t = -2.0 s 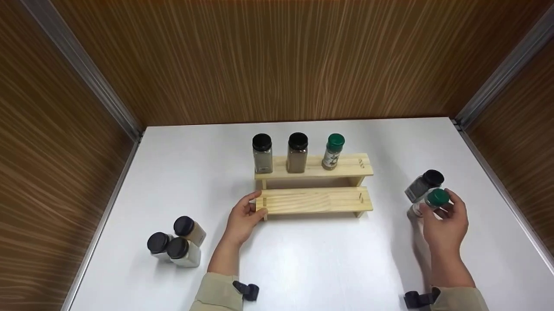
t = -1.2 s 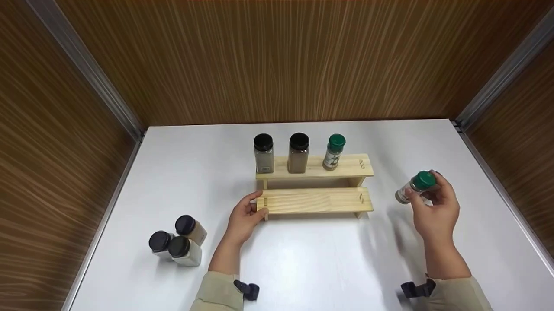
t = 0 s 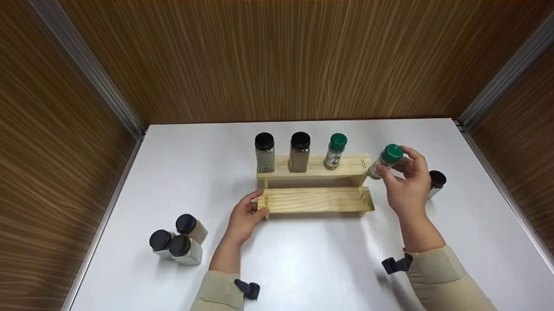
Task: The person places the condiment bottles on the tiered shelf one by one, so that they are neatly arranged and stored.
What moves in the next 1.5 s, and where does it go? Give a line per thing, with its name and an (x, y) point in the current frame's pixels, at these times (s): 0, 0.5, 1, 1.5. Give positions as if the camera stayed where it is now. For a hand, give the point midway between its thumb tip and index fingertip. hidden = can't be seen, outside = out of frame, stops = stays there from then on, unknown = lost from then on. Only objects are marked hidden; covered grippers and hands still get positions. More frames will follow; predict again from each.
green-capped labeled spice bottle: (385, 162) (375, 155) (369, 152) (368, 151)
right hand: (394, 154) (383, 146) (376, 143) (374, 142)

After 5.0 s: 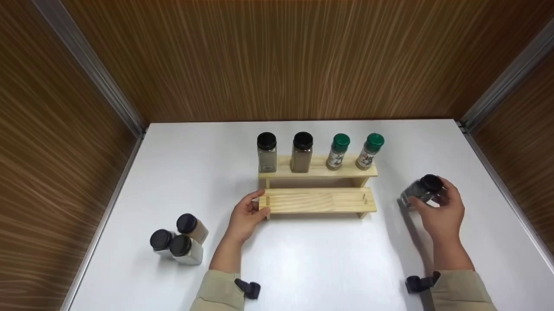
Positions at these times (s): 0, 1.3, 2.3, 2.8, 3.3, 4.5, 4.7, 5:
black-capped jar of dark herbs: (421, 191) (378, 193) (316, 191) (291, 189) (280, 190) (270, 192) stops
right hand: (428, 186) (386, 188) (320, 185) (294, 183) (281, 184) (269, 187) (275, 188) (317, 187)

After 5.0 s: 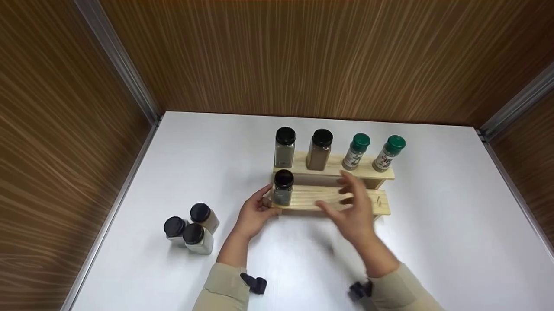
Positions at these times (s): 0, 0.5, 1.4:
right hand: (333, 186) (404, 186) (386, 194)

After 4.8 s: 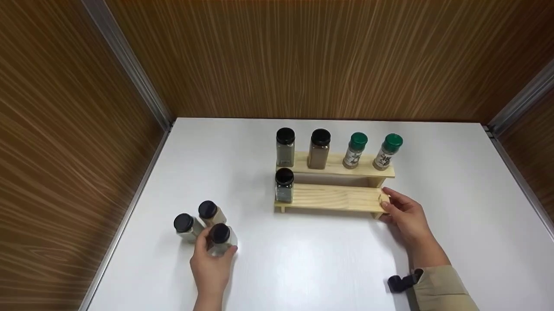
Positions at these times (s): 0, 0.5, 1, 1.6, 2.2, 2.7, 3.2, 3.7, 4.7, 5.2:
black-capped jar of pale powder: (222, 238) (232, 234) (252, 217) (278, 201) (300, 194) (313, 189) (319, 189) stops
left hand: (229, 235) (240, 226) (259, 211) (286, 195) (309, 187) (321, 183) (327, 182) (326, 183) (331, 180) (323, 178)

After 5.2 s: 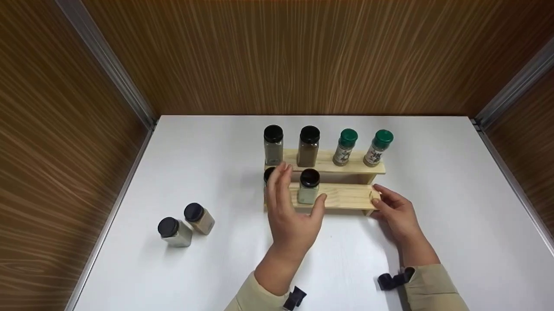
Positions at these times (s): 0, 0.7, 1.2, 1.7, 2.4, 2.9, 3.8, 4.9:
black-capped jar of tan powder: (199, 219) (199, 219) (199, 219) (199, 219) (199, 219) (199, 219) (215, 212) (232, 211)
left hand: (312, 178) (260, 174) (240, 180) (221, 187) (212, 195) (209, 199) (221, 204) (239, 204)

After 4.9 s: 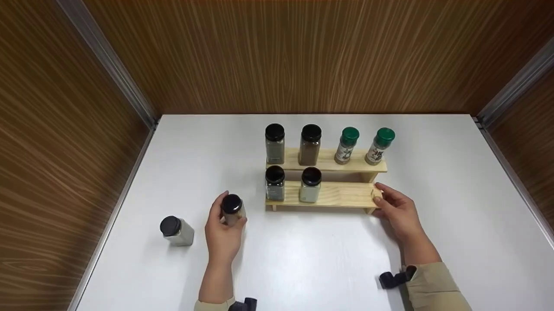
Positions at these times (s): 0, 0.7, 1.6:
black-capped jar of tan powder: (234, 210) (247, 205) (268, 197)
left hand: (241, 203) (252, 197) (274, 188)

